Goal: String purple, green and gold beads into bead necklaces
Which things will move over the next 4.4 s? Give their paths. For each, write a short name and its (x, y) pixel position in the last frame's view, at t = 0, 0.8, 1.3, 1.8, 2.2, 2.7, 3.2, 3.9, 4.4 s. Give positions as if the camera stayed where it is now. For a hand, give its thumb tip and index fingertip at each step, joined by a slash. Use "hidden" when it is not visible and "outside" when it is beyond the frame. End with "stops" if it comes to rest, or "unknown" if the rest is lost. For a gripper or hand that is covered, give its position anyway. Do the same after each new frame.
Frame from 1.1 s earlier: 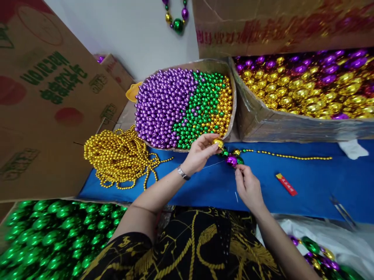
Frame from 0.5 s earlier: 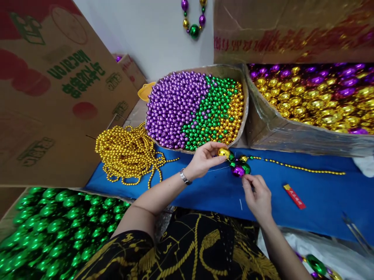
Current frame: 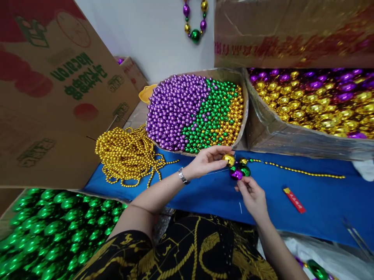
long beading needle: (235, 172) (244, 169) (242, 168) (240, 169) (237, 168) (234, 168) (231, 168) (230, 167) (229, 182)
gold oval bead: (228, 160) (240, 159) (238, 156) (234, 156) (232, 156) (227, 156) (225, 155) (223, 157) (225, 175)
small purple bead: hidden hidden hidden hidden hidden (198, 120) (216, 144) (215, 146) (223, 170)
left hand: (227, 163)/(232, 151) (229, 138)/(231, 138) (226, 134)/(229, 133) (220, 137)/(222, 132) (189, 119)/(190, 118) (198, 124)/(200, 122) (216, 142)/(217, 140) (214, 143)/(218, 142) (224, 169)/(224, 167)
right hand: (238, 181)/(237, 181) (246, 181)/(245, 183) (244, 181)/(244, 182) (242, 181)/(241, 182) (240, 181)/(240, 181) (238, 181)/(237, 181) (238, 183)/(237, 183) (238, 184)/(236, 184) (233, 186)/(233, 181)

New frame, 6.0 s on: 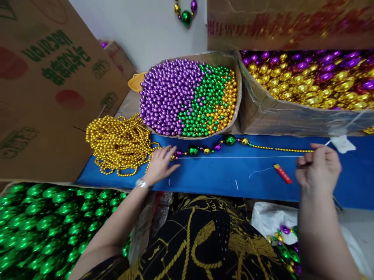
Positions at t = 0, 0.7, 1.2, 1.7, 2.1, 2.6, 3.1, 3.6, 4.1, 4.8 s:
long beading needle: (346, 127) (265, 129) (230, 146) (203, 164) (201, 166) (205, 162) (206, 163) (210, 165) (219, 156) (228, 148)
large green oval bead: hidden hidden hidden (179, 146) (185, 147) (179, 151) (184, 155) (197, 159) (223, 159) (233, 156)
left hand: (176, 163)/(175, 148) (128, 227)/(122, 234) (110, 205)/(106, 203) (167, 145)/(177, 141) (181, 148)/(179, 143) (171, 148)/(181, 142) (175, 149)/(186, 146) (196, 163)/(199, 149) (207, 133)/(210, 128) (216, 129)/(217, 128)
right hand: (323, 144)/(316, 148) (261, 147)/(255, 148) (235, 162)/(230, 161) (218, 179)/(214, 176) (216, 179)/(211, 176) (221, 176)/(216, 172) (221, 176)/(216, 172) (222, 173)/(217, 170) (230, 169)/(225, 167) (240, 166)/(237, 166)

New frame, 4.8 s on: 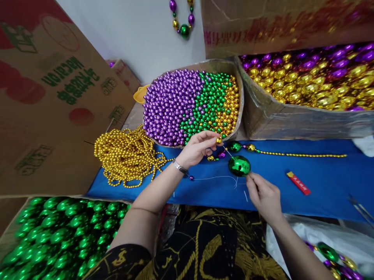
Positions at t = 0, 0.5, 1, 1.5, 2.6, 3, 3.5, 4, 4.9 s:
long beading needle: (233, 158) (233, 160) (244, 171) hidden (255, 143) (249, 147) (247, 149) (250, 153) (250, 142)
large green oval bead: (239, 166) (238, 167) (241, 169) (251, 168) (246, 164) stops
small gold bead: (219, 141) (220, 145) (235, 163) hidden hidden hidden hidden hidden hidden
purple oval bead: hidden hidden hidden hidden (246, 110) (241, 124) (237, 125) (246, 138) (256, 153)
left hand: (218, 140)/(219, 138) (219, 145)/(222, 141) (237, 162)/(236, 162) (299, 122)/(294, 132) (250, 108)/(248, 103) (243, 120)/(237, 117) (245, 125)/(234, 121) (252, 143)/(239, 124) (242, 118)/(243, 116)
right hand: (248, 178)/(244, 177) (246, 179)/(243, 176) (248, 176)/(244, 175) (262, 159)/(252, 156) (270, 163)/(265, 160) (261, 166)/(256, 164) (258, 167)/(254, 165) (257, 165)/(254, 162) (262, 163)/(259, 162)

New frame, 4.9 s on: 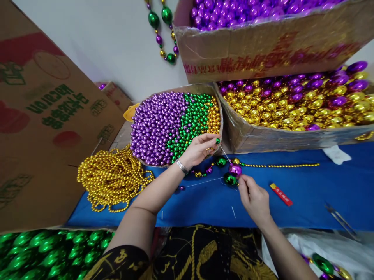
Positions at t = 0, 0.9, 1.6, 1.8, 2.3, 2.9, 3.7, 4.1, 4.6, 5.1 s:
long beading needle: (229, 160) (238, 159) (244, 158) (244, 158) (249, 159) (250, 153) (234, 161) (233, 160) (234, 162) (239, 162)
purple oval bead: (235, 170) (242, 169) (247, 170) (247, 170) (250, 168) (252, 167) (239, 171) (239, 170) (237, 168) (241, 170)
small green bead: (218, 141) (232, 140) (239, 138) (241, 138) (254, 148) (252, 156) (235, 162) (234, 161) (232, 160) (239, 162)
gold oval bead: hidden hidden hidden hidden hidden (242, 97) (223, 140) (222, 142) (226, 153) (237, 155)
left hand: (217, 140)/(220, 137) (233, 141)/(235, 137) (241, 141)/(242, 136) (244, 139)/(243, 135) (254, 142)/(259, 136) (249, 100)/(253, 89) (226, 140)/(222, 133) (225, 143)/(221, 134) (231, 159)/(221, 142) (191, 129)/(193, 126)
right hand: (240, 180)/(238, 179) (250, 179)/(246, 177) (256, 180)/(252, 178) (257, 179)/(253, 177) (259, 177)/(255, 175) (262, 177)/(256, 174) (246, 182)/(243, 179) (245, 181)/(242, 179) (242, 178)/(240, 173) (240, 177)/(241, 178)

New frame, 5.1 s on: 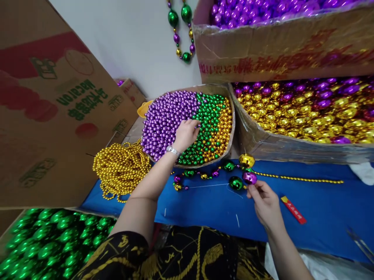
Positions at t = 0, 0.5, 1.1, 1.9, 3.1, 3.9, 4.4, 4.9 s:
long beading needle: (248, 170) (235, 171) (237, 172) (248, 186) (369, 195) (296, 169) (254, 163) (209, 183)
partly strung bead necklace: (215, 173) (215, 173) (215, 173) (228, 174) (214, 174) (207, 174) stops
purple oval bead: (250, 178) (240, 179) (242, 181) (252, 192) hidden (192, 181) stops
small green bead: (248, 170) (235, 170) (237, 171) (247, 186) hidden hidden hidden hidden
gold oval bead: (247, 161) (229, 162) (230, 162) (242, 178) (241, 200) (207, 178) stops
small purple bead: hidden (215, 138) (220, 147) (239, 169) (250, 204) (215, 178) stops
left hand: (201, 130)/(203, 127) (213, 137)/(217, 134) (222, 144)/(227, 146) (240, 174)/(243, 170) (233, 200)/(232, 195) (123, 191)/(117, 182) (96, 270)/(78, 277) unknown
right hand: (249, 186)/(249, 187) (243, 188)/(242, 188) (248, 191)/(246, 190) (256, 201)/(256, 197) (338, 207)/(327, 206) (296, 191)/(288, 189) (250, 189)/(245, 183) (218, 204)/(213, 200)

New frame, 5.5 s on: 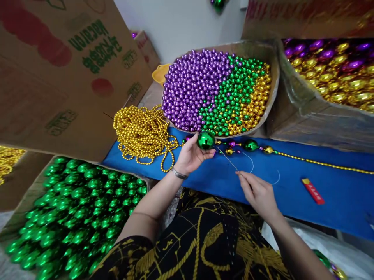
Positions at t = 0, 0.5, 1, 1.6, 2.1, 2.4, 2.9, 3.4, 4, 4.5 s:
long beading needle: (228, 159) (227, 159) (229, 159) (233, 164) (235, 165) (237, 155) (247, 154) (240, 158) (238, 161) (250, 165)
large green oval bead: (206, 141) (204, 139) (211, 142) (223, 151) (228, 156) (242, 162) (251, 163) (246, 166) (243, 167) (247, 168)
small gold bead: hidden hidden hidden hidden hidden hidden hidden (229, 138) (228, 145) (250, 162)
left hand: (198, 135)/(209, 136) (198, 133)/(209, 134) (218, 153)/(210, 132) (224, 161)/(221, 141) (228, 166)/(221, 138) (219, 130)/(222, 125) (246, 111)/(248, 115) (230, 134)/(233, 132) (230, 147)/(228, 142) (250, 161)/(253, 161)
right hand: (241, 179)/(234, 173) (241, 177)/(237, 172) (243, 179)/(238, 173) (241, 176)/(237, 171) (241, 175)/(237, 171) (248, 174)/(244, 174) (257, 177)/(253, 175) (253, 179)/(248, 178) (250, 179)/(246, 177) (257, 172)/(251, 162)

